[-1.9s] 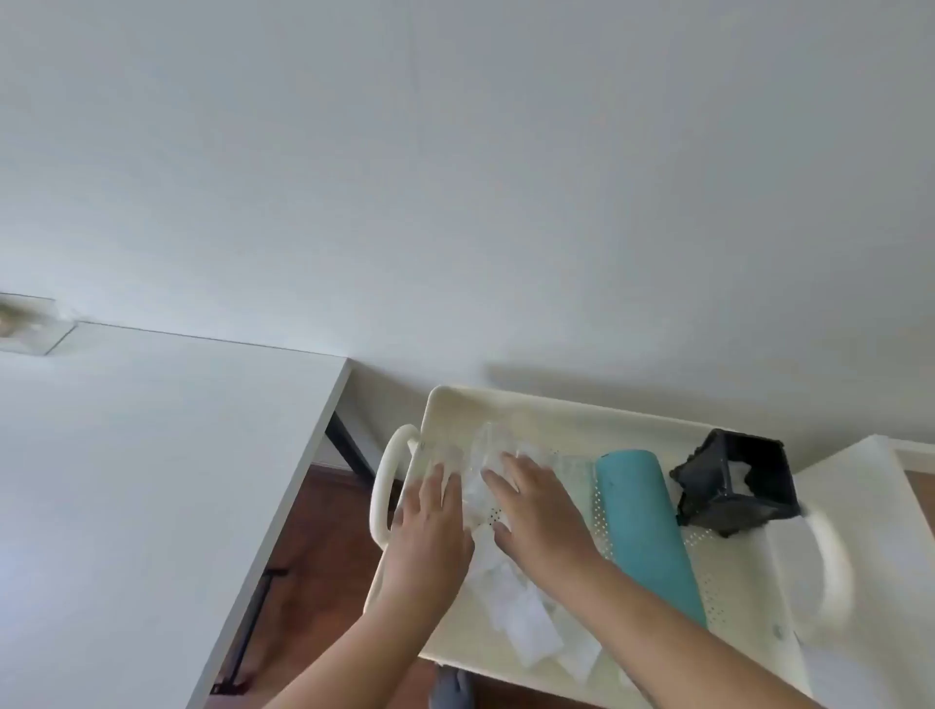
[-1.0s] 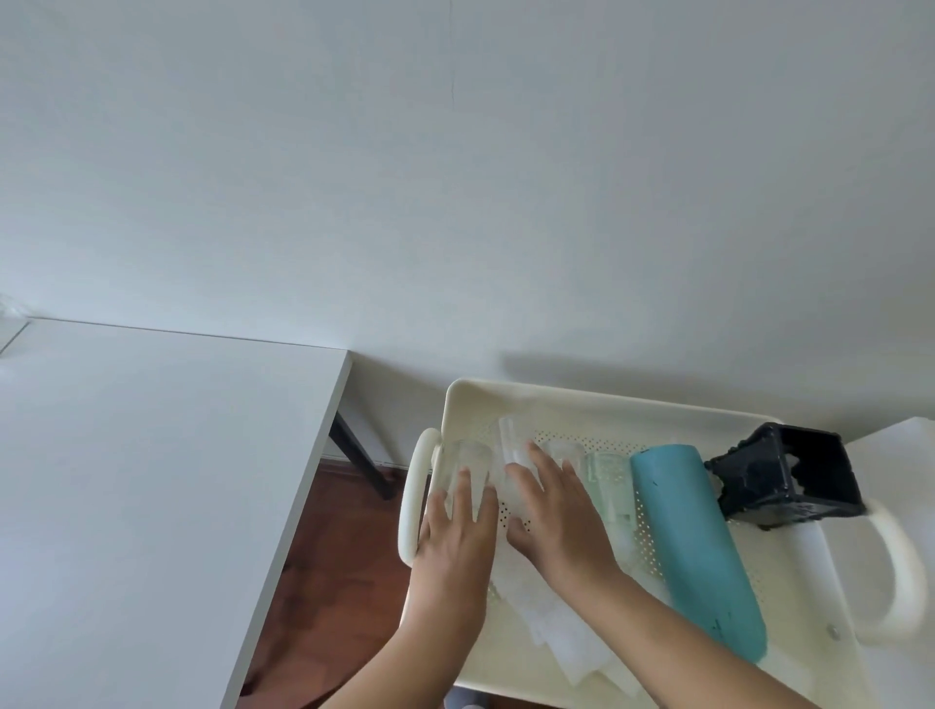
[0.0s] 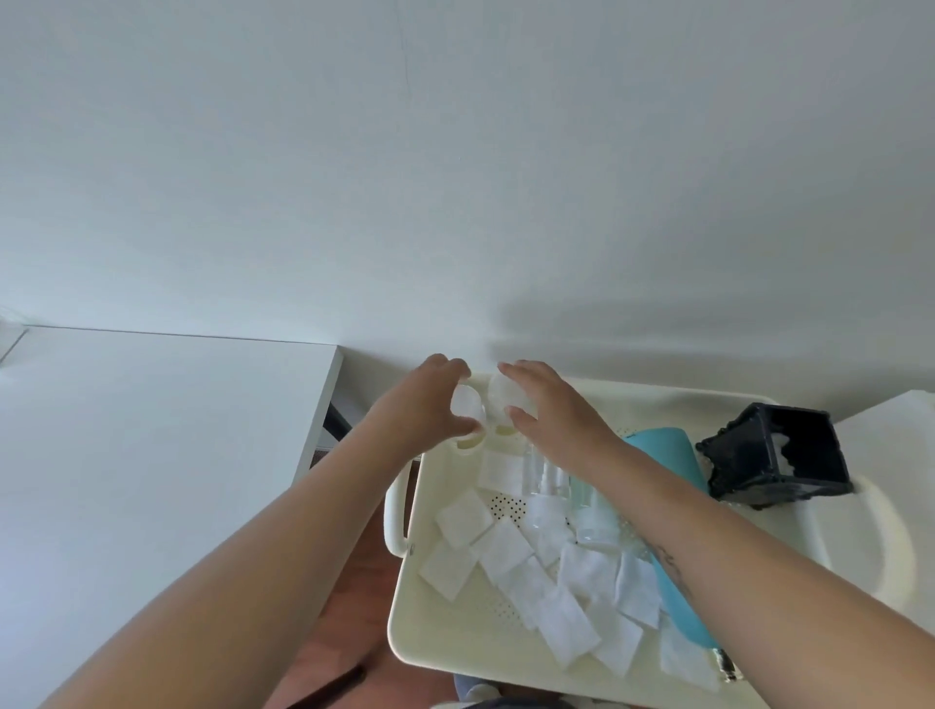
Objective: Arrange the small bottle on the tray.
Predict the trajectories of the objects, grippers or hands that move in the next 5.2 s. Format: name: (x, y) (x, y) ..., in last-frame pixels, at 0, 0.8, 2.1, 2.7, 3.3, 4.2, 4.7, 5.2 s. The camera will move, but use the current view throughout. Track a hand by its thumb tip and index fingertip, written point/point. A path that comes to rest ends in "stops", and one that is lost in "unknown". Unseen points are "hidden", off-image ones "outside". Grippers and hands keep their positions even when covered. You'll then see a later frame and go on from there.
small clear bottle with white cap: (466, 414) (464, 404) (466, 403) (460, 396) stops
small clear bottle with white cap: (546, 494) (546, 494) (546, 494) (546, 494) (546, 494) (572, 465) (567, 427) (567, 419)
small greenish bottle with white cap: (593, 515) (593, 515) (593, 515) (593, 515) (593, 515) (613, 457) (606, 434) (604, 417)
left hand: (481, 422)/(471, 375) (469, 408)/(471, 360) (460, 406)/(472, 362) (526, 475)/(537, 432) (525, 543)/(560, 502) (546, 479)/(566, 429) (562, 422)/(573, 377) (557, 413)/(573, 374)
right hand: (512, 403)/(502, 360) (509, 413)/(514, 364) (504, 414)/(516, 366) (575, 471)/(577, 437) (574, 530)/(592, 485) (607, 440)/(612, 419) (596, 441)/(606, 388) (604, 420)/(606, 369)

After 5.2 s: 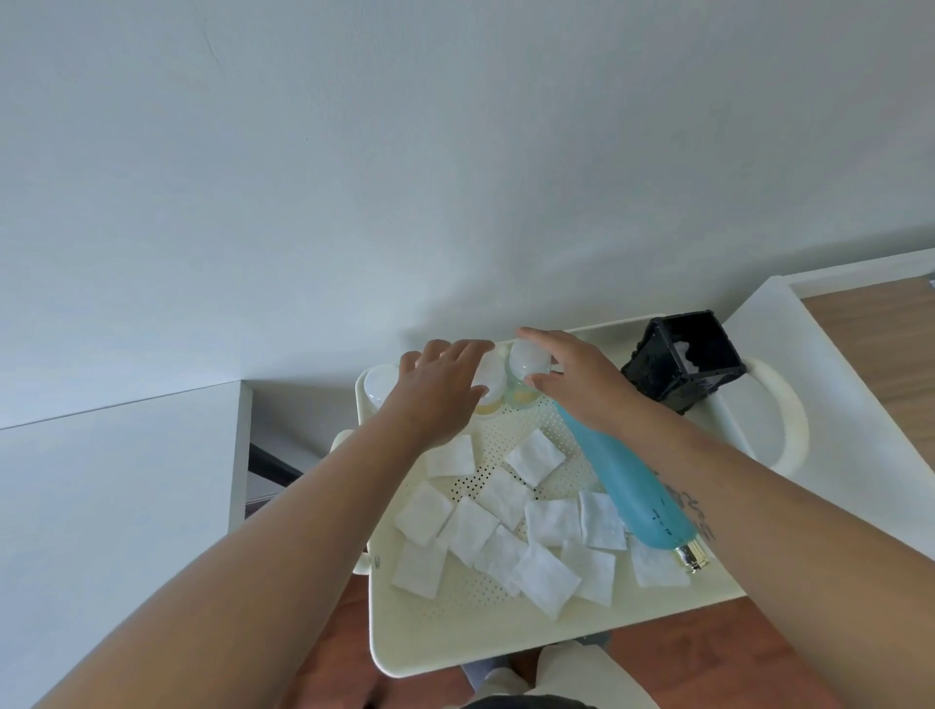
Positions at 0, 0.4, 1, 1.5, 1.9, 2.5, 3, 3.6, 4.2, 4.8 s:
blue bottle with gold pump: (628, 475) (628, 475) (628, 475) (628, 475) (627, 438) (641, 453) (656, 416) (603, 358) (602, 345) (596, 341)
left hand: (484, 380)/(489, 338) (487, 382)/(488, 338) (484, 382)/(484, 336) (481, 384)/(484, 333) (516, 400)/(523, 341) (531, 408)/(538, 341) (532, 408)/(538, 341) (536, 404)/(540, 339) (529, 413)/(534, 345) (529, 414)/(528, 351)
right hand: (530, 374)/(519, 325) (528, 374)/(524, 327) (528, 375)/(532, 324) (527, 380)/(535, 327) (597, 452)/(614, 410) (626, 535)/(665, 454) (649, 450)/(659, 377) (596, 339)/(589, 281) (595, 356)/(631, 281) (609, 369)/(656, 295)

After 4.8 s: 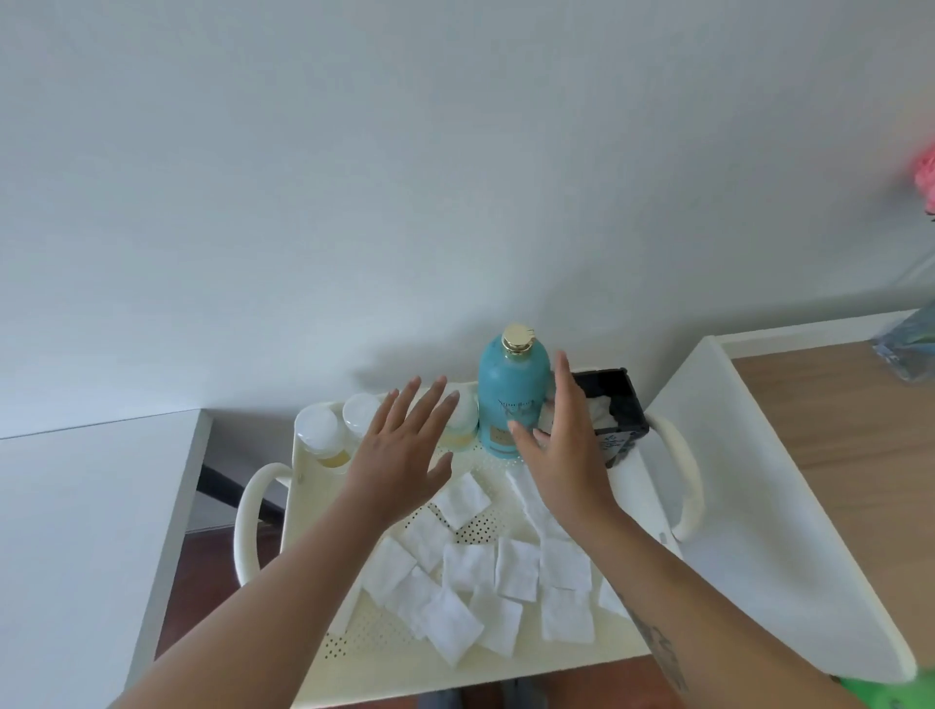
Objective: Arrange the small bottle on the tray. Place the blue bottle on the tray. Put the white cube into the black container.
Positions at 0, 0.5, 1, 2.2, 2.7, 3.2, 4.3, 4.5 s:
white cotton pad: (379, 495) (379, 495) (374, 495) (431, 470) (593, 395) (607, 388) (599, 408) (597, 404)
white cotton pad: hidden (351, 533) (351, 535) (393, 492) (468, 480) (522, 464) (554, 452) (552, 451)
left hand: (445, 458)/(448, 398) (355, 521)/(351, 504) (336, 537)/(334, 533) (372, 490)/(363, 496) (455, 468)/(444, 476) (508, 455)/(499, 462) (540, 444)/(532, 449) (539, 441)/(530, 449)
right hand: (513, 420)/(555, 353) (441, 500)/(436, 482) (388, 493)/(390, 479) (439, 485)/(437, 484) (602, 379)/(621, 425) (622, 365)/(624, 377) (626, 399)/(616, 398) (597, 408)/(605, 440)

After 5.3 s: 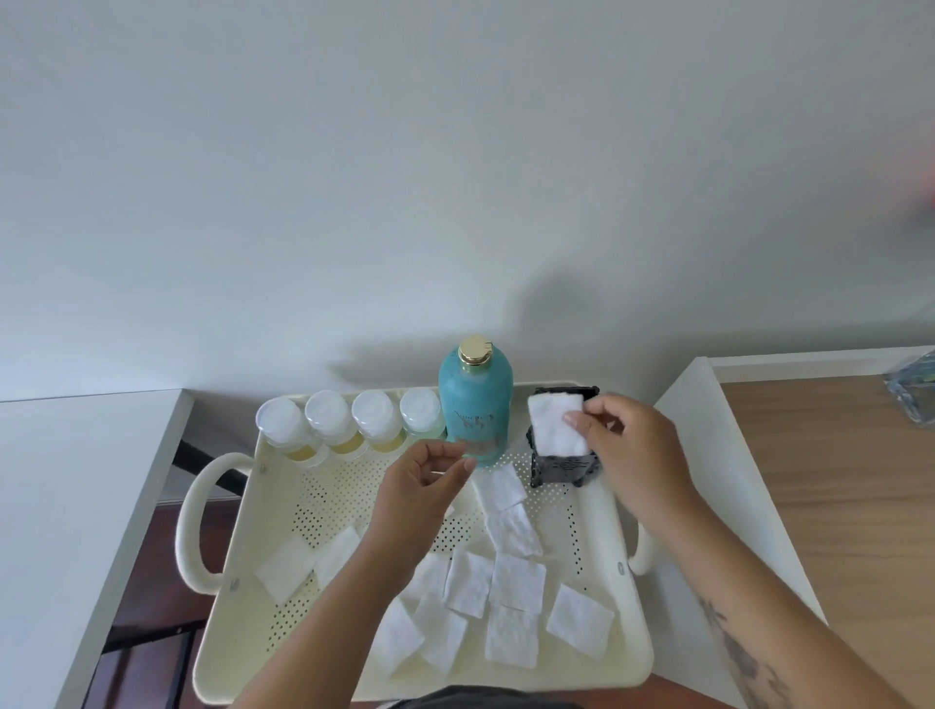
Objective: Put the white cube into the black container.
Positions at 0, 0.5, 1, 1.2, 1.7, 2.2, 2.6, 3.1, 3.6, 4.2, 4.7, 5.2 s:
white cotton pad: (286, 569) hidden hidden hidden (326, 535) (424, 490) (509, 444) (568, 424) (560, 430) (559, 429) (564, 434) hidden
white cotton pad: (336, 556) (336, 556) (336, 556) (336, 556) (336, 556) (336, 556) (336, 556) (384, 537) (382, 532) (418, 488) (468, 471) (570, 417)
left hand: (473, 458)/(465, 452) (332, 527)/(325, 510) (345, 537)/(335, 517) (345, 535)/(338, 523) (337, 520)/(332, 506) (410, 481)/(403, 480) (407, 480)/(399, 480) (378, 543)/(356, 532) (369, 538)/(361, 534) (411, 497)/(405, 500) (460, 482)/(451, 481) (396, 496)/(388, 489)
right hand: (570, 409)/(576, 427) (579, 407)/(594, 412) (559, 421)/(562, 446) (564, 423)/(568, 447) (557, 430)/(567, 456) (442, 508)/(450, 486) (518, 437)/(522, 442) (581, 410)/(582, 422) (579, 430)/(572, 433) (559, 425)/(553, 449) (482, 463)/(491, 466) (586, 400)/(589, 408)

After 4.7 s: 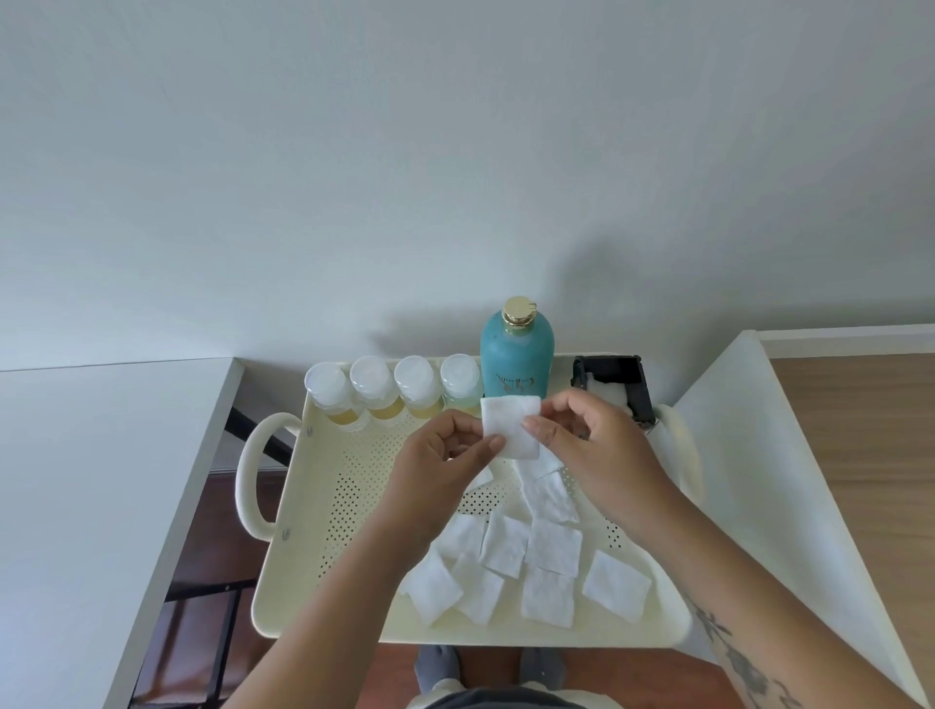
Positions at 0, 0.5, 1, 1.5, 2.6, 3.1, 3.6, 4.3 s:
white cotton pad: (511, 425) (613, 380) (606, 390) (604, 384) (606, 385) hidden hidden hidden
white cotton pad: (426, 492) (426, 492) (428, 483) (421, 485) (521, 432) (608, 378) (604, 388) (602, 392)
white cotton pad: (479, 477) (479, 477) (479, 477) (479, 477) (479, 477) (479, 477) (470, 465) (474, 448)
left hand: (501, 439)/(493, 439) (435, 458)/(428, 452) (419, 476)/(411, 462) (409, 477)/(407, 472) (515, 429)/(516, 428) (474, 443)/(469, 432) (458, 471)/(449, 454) (464, 462)/(456, 461)
right hand: (525, 420)/(533, 424) (629, 365)/(631, 373) (615, 378)/(619, 386) (611, 398)/(612, 411) (529, 428)/(530, 413) (633, 370)/(625, 375) (623, 385)/(622, 391) (610, 400)/(602, 426)

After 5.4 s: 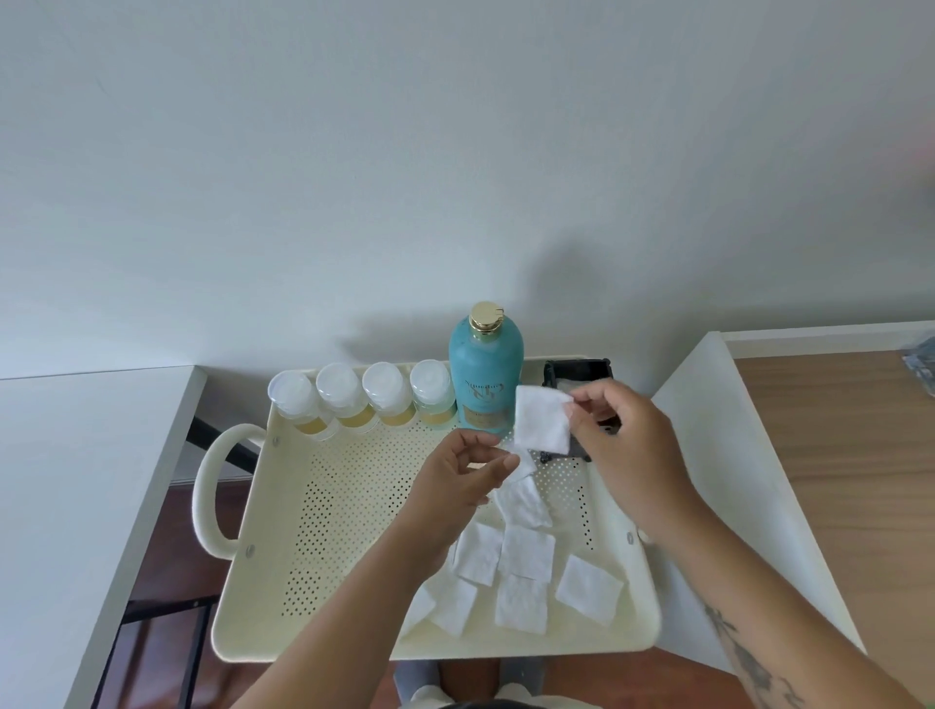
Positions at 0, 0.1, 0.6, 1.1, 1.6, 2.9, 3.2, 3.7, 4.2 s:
white cotton pad: (542, 420) (569, 403) (580, 395) (576, 388) (575, 391) hidden hidden hidden hidden
white cotton pad: (520, 463) (520, 463) (520, 463) (511, 459) (493, 454) (575, 385) stops
white cotton pad: (522, 503) (522, 503) (522, 503) (522, 503) (522, 503) (522, 503) (522, 503) (513, 480) (505, 428)
left hand: (517, 459)/(500, 448) (504, 462)/(490, 455) (492, 471)/(474, 446) (494, 457)/(480, 443) (475, 459)/(471, 452) (534, 448)/(516, 445) (516, 487)/(502, 467) (499, 478)/(496, 473) (498, 431)/(497, 433)
right hand: (570, 407)/(566, 405) (594, 388)/(590, 390) (603, 375)/(600, 378) (579, 408)/(579, 424) (566, 403)/(571, 434) (594, 373)/(594, 374) (593, 368)/(594, 371) (582, 399)/(583, 423) (570, 388)/(573, 389)

